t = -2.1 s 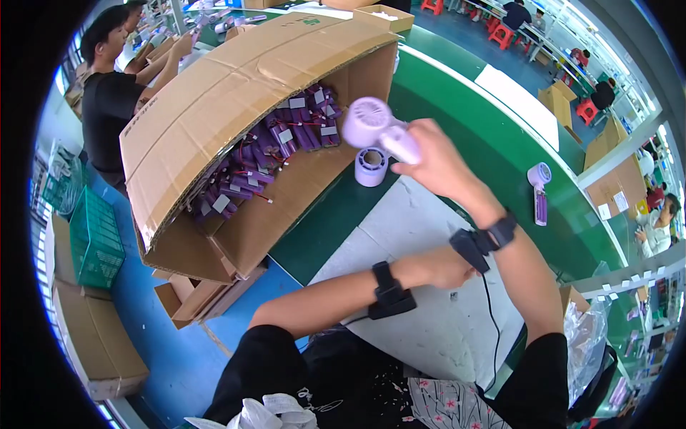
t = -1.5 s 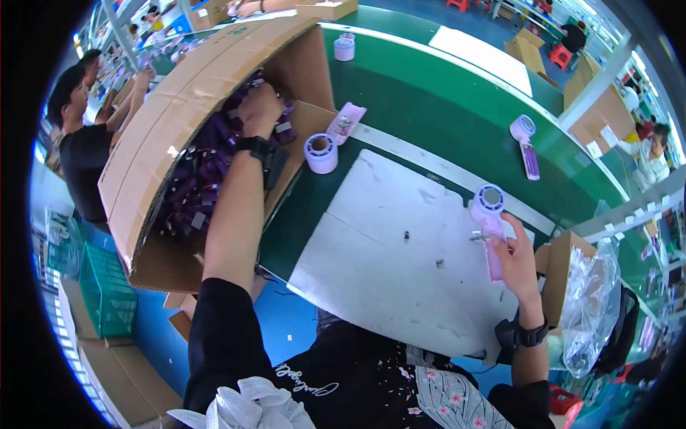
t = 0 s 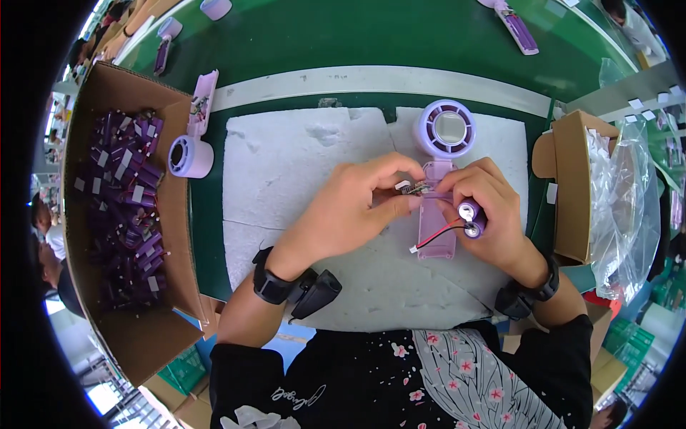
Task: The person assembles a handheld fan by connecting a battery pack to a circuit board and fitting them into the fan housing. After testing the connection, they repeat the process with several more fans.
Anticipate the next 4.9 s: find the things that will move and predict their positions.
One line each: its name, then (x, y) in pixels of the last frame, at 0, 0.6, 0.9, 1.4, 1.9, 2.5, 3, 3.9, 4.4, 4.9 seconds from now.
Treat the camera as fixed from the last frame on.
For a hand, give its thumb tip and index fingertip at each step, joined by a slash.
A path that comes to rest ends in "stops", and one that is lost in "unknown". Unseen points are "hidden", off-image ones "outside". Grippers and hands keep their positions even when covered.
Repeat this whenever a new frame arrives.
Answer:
purple battery pack with wires: (472, 218) (475, 221) (468, 228) (468, 229) (475, 232) (497, 204) (485, 208) (485, 212) (488, 220) (484, 212)
small green circuit board: (414, 188) (409, 192) (415, 199) (428, 206) (427, 207) (419, 200) (414, 192) (423, 189) (443, 196) (451, 195)
left hand: (405, 210)/(413, 188) (412, 208)/(424, 191) (416, 224)/(427, 198) (430, 227)/(437, 203) (427, 222)/(436, 207) (430, 220)/(433, 204) (429, 219)/(433, 195) (424, 219)/(423, 182) (417, 214)/(443, 180) (425, 213)/(443, 186)
right hand: (442, 204)/(460, 203) (446, 206)/(461, 204) (439, 213)/(454, 210) (443, 224)/(447, 209) (453, 221)/(459, 212) (459, 207)/(461, 192) (448, 213)/(448, 200) (447, 212)/(451, 201) (454, 211)/(453, 199) (448, 209)/(458, 180)

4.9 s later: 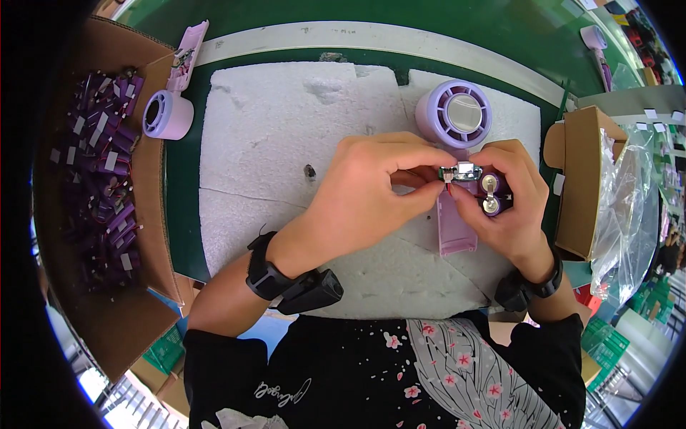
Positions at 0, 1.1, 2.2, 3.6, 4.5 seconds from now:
lilac handheld fan housing: (457, 158) (457, 158) (457, 158) (434, 137) (435, 139)
purple battery pack with wires: (494, 194) (495, 187) (501, 196) (489, 183) (476, 180)
small green circuit board: (460, 172) (462, 166) (457, 177) (441, 154) (435, 159)
left hand: (429, 189)/(452, 161) (430, 179)/(449, 161) (429, 191)/(450, 159) (411, 160)/(449, 144) (418, 173)/(445, 151)
right hand: (453, 187)/(470, 156) (453, 178)/(465, 148) (464, 186)/(474, 165) (477, 198)/(473, 146) (490, 198)/(492, 190)

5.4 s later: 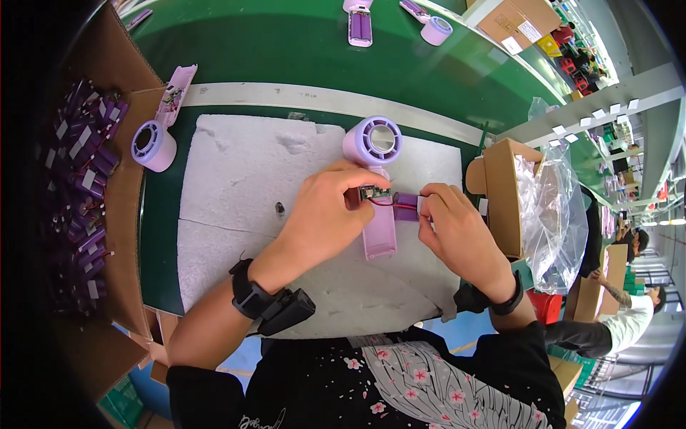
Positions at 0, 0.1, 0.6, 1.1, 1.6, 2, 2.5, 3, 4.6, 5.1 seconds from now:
lilac handheld fan housing: (376, 179) (377, 178) (366, 169) (369, 174) (373, 176) (375, 179) (376, 180) (376, 179) (380, 177) (382, 182)
purple battery pack with wires: (409, 207) (412, 208) (409, 203) (413, 241) (420, 245) (391, 242) (383, 236) (382, 231) (382, 222) (385, 231)
small green circuit board: (375, 192) (375, 192) (363, 181) (370, 185) (382, 186) (384, 190) (384, 190) (382, 183) (379, 190) (380, 200)
white adhesive backing paper: (421, 205) (425, 205) (420, 91) stops
left hand: (363, 206)/(384, 186) (359, 204)/(380, 185) (355, 194)/(374, 175) (358, 202)/(377, 178) (360, 211)/(379, 183) (365, 210)/(384, 186) (367, 206)/(385, 185) (368, 206)/(388, 185) (380, 216)/(396, 181) (385, 232)/(397, 187)
right hand: (428, 217)/(430, 209) (435, 211)/(439, 204) (449, 162)/(452, 140) (416, 256)/(390, 194) (431, 291)/(390, 218) (397, 280)/(382, 216) (390, 270)/(391, 224) (395, 265)/(396, 235) (390, 253)/(404, 224) (397, 211)/(397, 199)

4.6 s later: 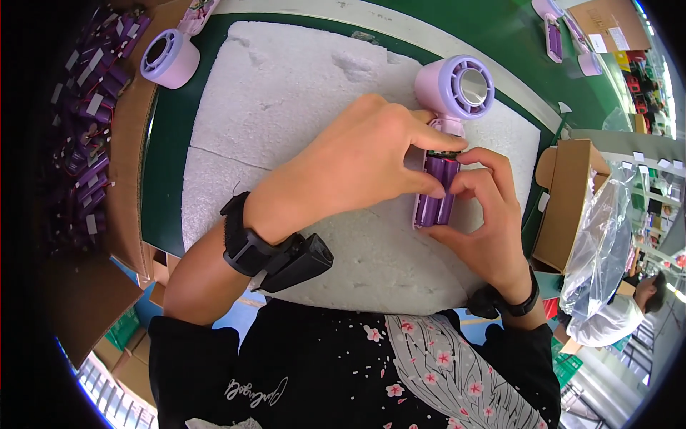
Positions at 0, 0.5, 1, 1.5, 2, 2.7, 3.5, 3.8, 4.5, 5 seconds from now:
lilac handheld fan housing: (446, 137) (447, 144) (453, 153) (582, 43) stops
purple battery pack with wires: (437, 193) (438, 205) (440, 216) (576, 47) stops
small green circuit board: (442, 153) (439, 165) (448, 171) outside outside outside outside outside hidden hidden
lilac handheld fan housing: (184, 34) (184, 34) (184, 34) (184, 34) (198, 32) (432, 172) (468, 164) (460, 159) (443, 152) (445, 156)
purple battery pack with wires: hidden hidden hidden hidden hidden hidden (447, 204) (497, 165) (487, 188) (472, 213)
small green circuit board: (198, 9) (198, 9) (198, 9) (198, 9) (206, 17) (431, 205) (464, 202) (453, 191) (426, 146) (426, 157)
left hand: (431, 181)/(459, 145) (431, 199)/(456, 152) (442, 193)/(464, 159) (436, 129)/(450, 80) (207, 72)/(186, 49) (241, 37)/outside (395, 172)/(413, 153) (434, 187)/(438, 131) (424, 153)/(432, 141) (421, 169)/(437, 164)
right hand: (428, 222)/(454, 197) (448, 177)/(453, 164) (459, 211)/(456, 183) (470, 132)/(488, 94) (457, 146)/(458, 137) (435, 180)/(454, 116) (450, 193)/(496, 159) (463, 158)/(481, 146) (452, 169)/(472, 164) (450, 180)/(469, 183)

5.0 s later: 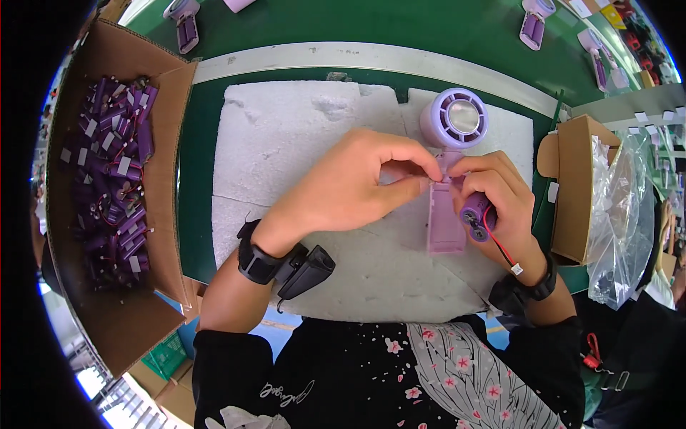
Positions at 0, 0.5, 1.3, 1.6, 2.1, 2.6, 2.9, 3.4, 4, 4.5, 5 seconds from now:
purple battery pack with wires: (478, 218) (467, 214) (510, 250) (460, 273) (399, 293) (556, 212) (501, 193) (491, 207) (488, 211) (483, 208) (482, 209)
small green circuit board: (420, 173) (423, 183) (415, 183) (406, 156) (384, 145) (454, 185) (410, 174) (425, 177) (424, 180) (427, 179) (434, 174)
left hand: (418, 184)/(433, 177) (420, 195)/(436, 182) (413, 196)/(432, 187) (399, 177)/(423, 167) (361, 173)/(381, 161) (447, 202)/(470, 186) (424, 193)/(428, 180) (439, 198)/(435, 190) (430, 194)/(437, 183) (420, 207)/(446, 176) (420, 198)/(434, 169)
right hand: (453, 190)/(468, 189) (449, 203)/(452, 190) (462, 245)/(473, 230) (477, 277)/(497, 253) (483, 298)/(516, 258) (523, 241)/(544, 185) (474, 187)/(474, 188) (463, 198)/(464, 190) (451, 199)/(451, 188) (448, 210)/(449, 200) (448, 201)/(453, 195)

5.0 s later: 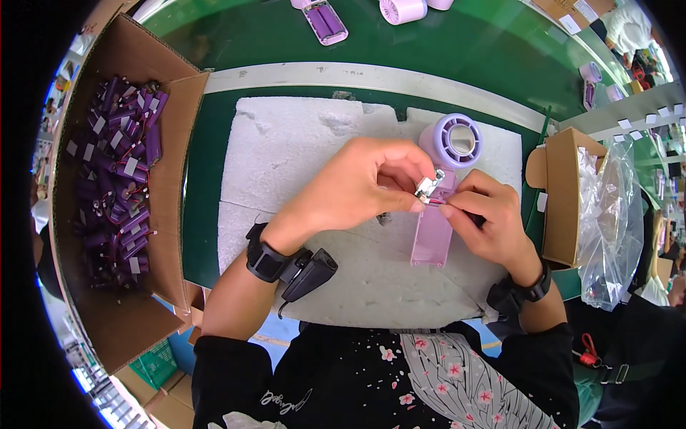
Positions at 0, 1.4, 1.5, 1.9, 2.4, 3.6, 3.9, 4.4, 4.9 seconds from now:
lilac handheld fan housing: (442, 184) (442, 184) (442, 184) (442, 184) (442, 184) (454, 186) (452, 187) (439, 160) (470, 168)
purple battery pack with wires: (475, 219) (478, 206) (478, 206) (478, 202) (484, 207) (486, 204) (478, 218) (463, 206) (463, 206)
small green circuit board: (430, 186) (451, 191) (451, 192) (444, 186) (446, 193) (449, 197) (447, 200) (430, 168) (458, 177)
lilac handheld fan housing: (399, 9) (399, 9) (399, 9) (399, 9) (399, 9) (399, 9) (399, 9) (399, 9) (533, 47)
left hand: (417, 209)/(430, 182) (420, 198)/(443, 181) (424, 200)/(440, 186) (431, 202)/(443, 170) (430, 207)/(447, 179) (432, 192)/(452, 183) (434, 195)/(456, 190) (416, 172)/(441, 160) (442, 182)/(463, 171)
right hand: (443, 212)/(447, 207) (445, 207)/(449, 172) (443, 205)/(450, 172) (449, 195)/(455, 178) (460, 201)/(461, 186) (457, 195)/(470, 189) (454, 235)/(462, 208) (513, 125)/(519, 78) (530, 48)/(534, 33)

